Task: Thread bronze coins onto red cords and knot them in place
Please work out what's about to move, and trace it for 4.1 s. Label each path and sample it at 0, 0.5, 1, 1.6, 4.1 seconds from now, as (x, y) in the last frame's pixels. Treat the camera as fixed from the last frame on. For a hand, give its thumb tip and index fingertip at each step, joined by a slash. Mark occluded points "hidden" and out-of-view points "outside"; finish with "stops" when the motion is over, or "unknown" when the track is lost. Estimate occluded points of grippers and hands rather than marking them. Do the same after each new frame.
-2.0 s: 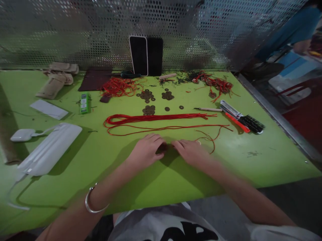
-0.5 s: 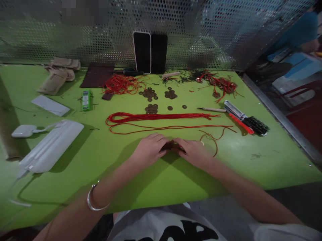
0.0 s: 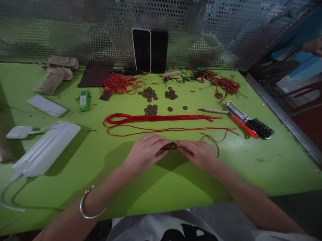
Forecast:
red cord strung with bronze coins: (170, 146) (172, 144) (172, 146) (171, 148) (163, 146)
small handful of bronze coins: (190, 153) (198, 153) (197, 154) (199, 155) (177, 148)
right hand: (179, 148)/(175, 144) (184, 149)/(179, 144) (183, 151)/(179, 145) (184, 151)/(179, 146) (169, 148)/(163, 144)

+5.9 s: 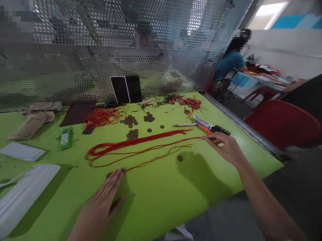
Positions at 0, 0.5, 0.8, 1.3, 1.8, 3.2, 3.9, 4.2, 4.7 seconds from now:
single bronze coin: (180, 158) (180, 158) (180, 158) (182, 158) (182, 158) (181, 158) (182, 157) (182, 156) (160, 150)
small handful of bronze coins: hidden hidden hidden (189, 157) (189, 157) (188, 158) (188, 159) (186, 157) (169, 146)
left hand: (122, 195)/(121, 174) (123, 195)/(123, 173) (123, 195)/(125, 174) (159, 159)/(158, 157) (173, 143)/(174, 143) (144, 184)/(147, 185) (163, 174)/(165, 174) (159, 164)/(161, 163) (153, 161)/(155, 157)

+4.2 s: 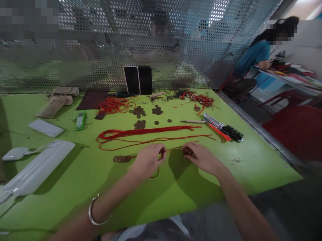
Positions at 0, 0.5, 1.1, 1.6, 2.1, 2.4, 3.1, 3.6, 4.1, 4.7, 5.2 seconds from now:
single bronze coin: (186, 151) (165, 141) (163, 147) (163, 151) (164, 153) (162, 152) (155, 149) (152, 155) (153, 154) (151, 153) (149, 151)
small handful of bronze coins: (191, 153) (174, 138) hidden hidden hidden hidden hidden (209, 151) (192, 139) (190, 144) hidden
left hand: (162, 155)/(164, 154) (157, 150)/(159, 147) (156, 150)/(157, 151) (157, 153)/(161, 151) (164, 157)/(164, 151) (163, 156)/(160, 151) (158, 153)/(156, 147) (152, 159)/(155, 152) (152, 158)/(157, 150) (152, 157)/(153, 151) (149, 157)/(151, 151)
right hand: (186, 156)/(184, 153) (164, 143)/(164, 140) (164, 149)/(161, 144) (163, 153)/(159, 147) (163, 153)/(162, 146) (165, 154)/(164, 146) (201, 138)/(202, 133) (203, 151)/(200, 149) (189, 139)/(193, 139) (187, 147)/(187, 147) (163, 150)/(160, 148)

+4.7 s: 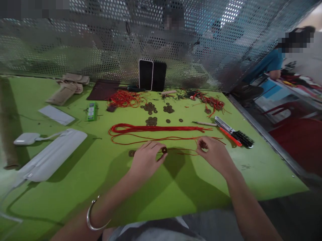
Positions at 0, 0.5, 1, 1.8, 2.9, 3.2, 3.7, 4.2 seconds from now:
right hand: (199, 148)/(199, 147) (176, 148)/(173, 147) (176, 151)/(172, 152) (172, 151)/(166, 150) (171, 152)/(164, 153) (170, 152)/(165, 152) (188, 139)/(184, 137) (200, 136)/(200, 134)

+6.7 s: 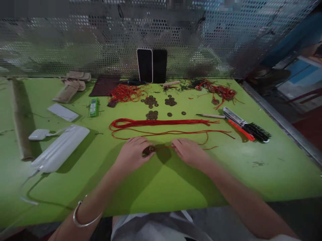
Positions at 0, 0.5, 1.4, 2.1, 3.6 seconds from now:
red cord strung with bronze coins: (146, 152) (150, 151) (152, 149) stops
right hand: (176, 147)/(175, 149) (186, 145)/(183, 146) (164, 148)/(161, 147) (160, 152)/(159, 147) (159, 149)/(156, 150)

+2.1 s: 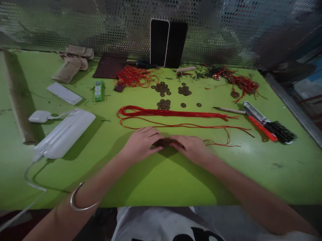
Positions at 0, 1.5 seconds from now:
left hand: (162, 146)/(164, 139) (163, 142)/(168, 133)

